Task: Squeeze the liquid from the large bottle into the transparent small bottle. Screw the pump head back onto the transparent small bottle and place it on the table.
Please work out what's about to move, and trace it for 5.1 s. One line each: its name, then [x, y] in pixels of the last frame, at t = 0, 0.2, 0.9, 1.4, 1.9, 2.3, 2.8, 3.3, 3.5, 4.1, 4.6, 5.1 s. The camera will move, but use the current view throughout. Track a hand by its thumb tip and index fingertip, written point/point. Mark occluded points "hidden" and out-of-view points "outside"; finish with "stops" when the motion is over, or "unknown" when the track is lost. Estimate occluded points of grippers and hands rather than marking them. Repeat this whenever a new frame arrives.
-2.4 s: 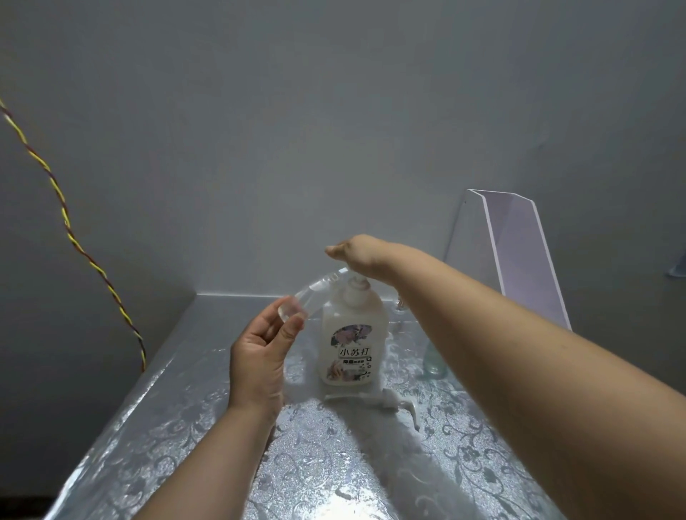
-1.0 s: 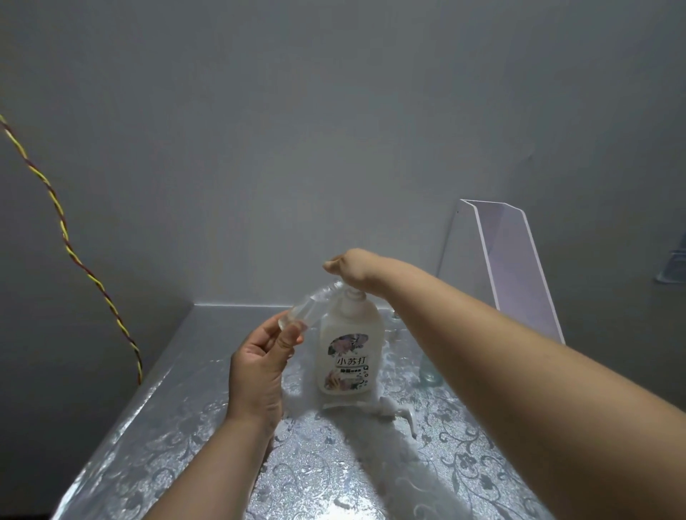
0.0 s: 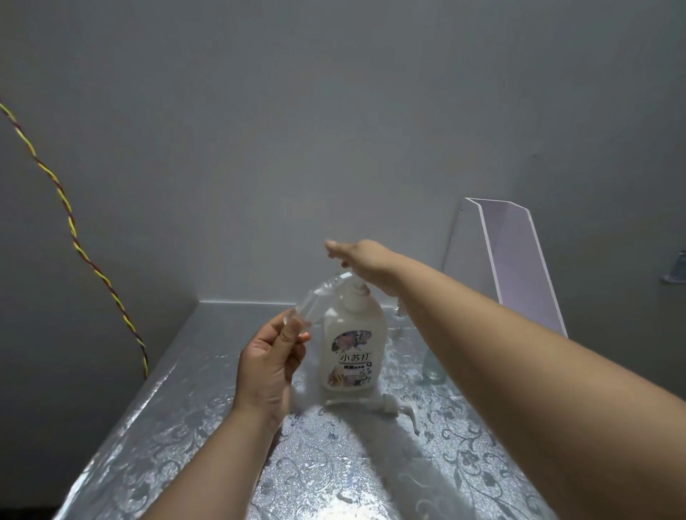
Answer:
small clear cylindrical bottle: [316, 302] [318, 304] [315, 309] [313, 316] [319, 323] [307, 320] [294, 314] [297, 307] [296, 306] [274, 295] [284, 298] [280, 297]
small white pump head with tube: [388, 404] [388, 404] [388, 404] [388, 404] [394, 413] [380, 294] [370, 247] [317, 258] [312, 260] [271, 240] [282, 232] [281, 232]
left hand: [302, 325]/[304, 314] [305, 327]/[310, 319] [299, 331]/[307, 325] [298, 337]/[308, 326] [301, 343]/[310, 330] [293, 342]/[305, 327] [278, 338]/[294, 321] [280, 332]/[302, 316] [279, 328]/[301, 314] [257, 313]/[299, 311] [271, 324]/[308, 319] [265, 319]/[306, 314]
right hand: [327, 244]/[329, 256] [376, 213]/[354, 237] [398, 278]/[390, 279] [410, 330]/[395, 334] [398, 413]/[387, 395] [374, 306]/[374, 294] [371, 253]/[365, 236] [315, 268]/[303, 253] [307, 274]/[310, 261] [261, 239]/[273, 213] [257, 250]/[294, 250] [268, 253]/[289, 258]

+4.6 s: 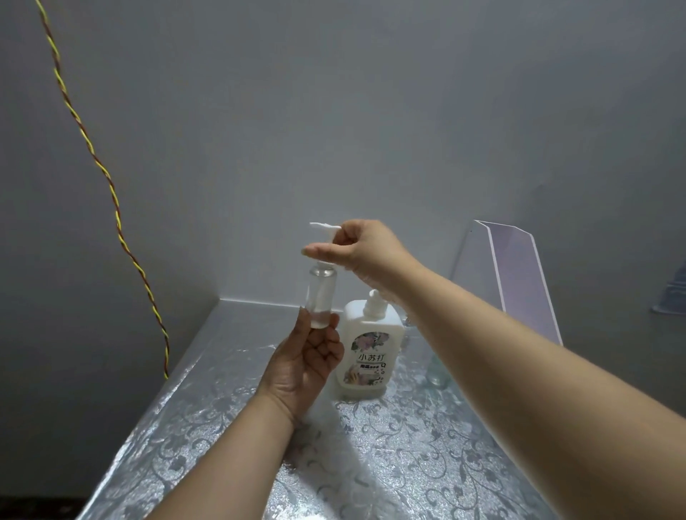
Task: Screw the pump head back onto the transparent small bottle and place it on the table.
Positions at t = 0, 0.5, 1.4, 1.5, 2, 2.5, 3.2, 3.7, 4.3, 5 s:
small clear cylindrical bottle: [320, 296] [318, 294] [318, 297] [319, 298] [324, 299] [335, 293] [331, 295] [346, 302] [432, 362] [427, 369]
small white pump head with tube: [325, 238] [325, 238] [327, 235] [328, 237] [330, 236] [347, 235] [343, 237] [356, 249] [446, 318] [437, 333]
left hand: [311, 317]/[337, 317] [308, 312]/[336, 312] [310, 315]/[339, 316] [312, 316]/[340, 315] [319, 311]/[345, 314] [326, 321]/[327, 310] [329, 320]/[338, 310] [351, 327]/[343, 318] [353, 346]/[349, 336] [349, 346]/[346, 336]
right hand: [301, 252]/[331, 255] [310, 255]/[329, 260] [310, 252]/[322, 255] [302, 253]/[332, 255] [301, 256]/[334, 253] [315, 242]/[350, 247] [324, 248]/[339, 257] [334, 256]/[357, 273] [425, 322]/[446, 336] [432, 332]/[433, 347]

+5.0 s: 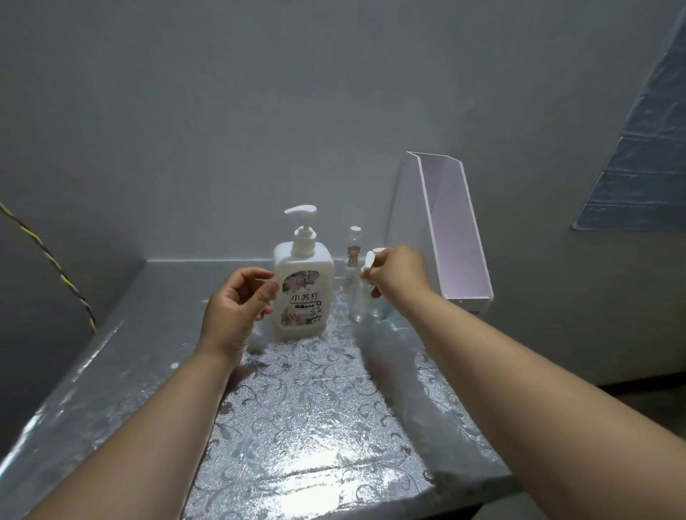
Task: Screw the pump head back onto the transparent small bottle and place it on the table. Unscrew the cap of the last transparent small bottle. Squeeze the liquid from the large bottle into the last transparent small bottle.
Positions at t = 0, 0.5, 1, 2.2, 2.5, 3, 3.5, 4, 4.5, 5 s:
small clear bottle with pink picture: [353, 255] [353, 255] [352, 256] [222, 224] [218, 240] [224, 276] [227, 272] [247, 245] [259, 251] [260, 247]
small white screw cap: [355, 231] [355, 231] hidden [243, 184] [251, 194] [273, 222] [280, 351] [274, 362] stops
left hand: [275, 286]/[273, 278] [256, 259]/[262, 263] [258, 217]/[264, 228] [222, 231]/[226, 216] [230, 251]/[226, 226] [186, 261]/[225, 268] [236, 276]/[235, 267] [259, 257]/[234, 228] [270, 263]/[255, 239] [270, 260]/[257, 233]
right hand: [364, 266]/[366, 280] [378, 226]/[367, 224] [349, 227]/[351, 222] [234, 187]/[220, 182] [241, 210]/[232, 196] [275, 241]/[253, 220] [276, 363]/[263, 353] [296, 164]/[283, 167] [284, 201]/[285, 204] [287, 208]/[285, 210]

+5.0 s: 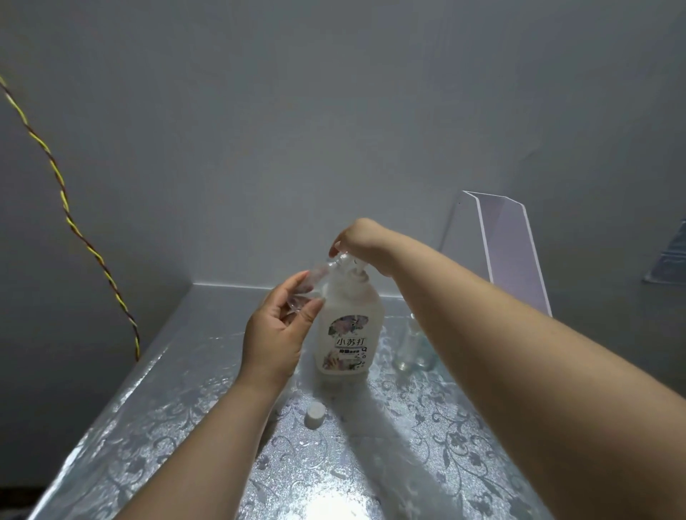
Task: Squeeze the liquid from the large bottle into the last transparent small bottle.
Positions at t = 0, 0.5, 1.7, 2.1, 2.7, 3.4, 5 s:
left hand: [321, 303]/[310, 274] [319, 312]/[305, 279] stops
right hand: [338, 246]/[335, 247] [341, 252]/[335, 257] [333, 260]/[334, 256] [336, 256]/[334, 254] [344, 256]/[336, 259] [334, 260]/[335, 258] [333, 256]/[335, 255]

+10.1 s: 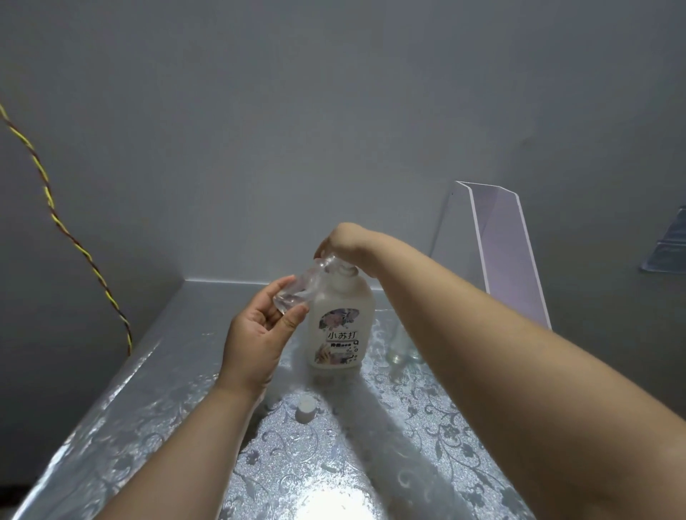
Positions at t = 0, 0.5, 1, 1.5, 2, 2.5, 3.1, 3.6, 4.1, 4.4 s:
right hand: [330, 252]/[322, 256] [327, 244]/[316, 250] [325, 242]/[315, 245] [332, 249]/[317, 252] [329, 252]/[316, 254] [332, 244]/[315, 249] [328, 240]/[317, 243] [324, 241]/[317, 243] [323, 246]/[318, 247] [319, 239]/[321, 242]

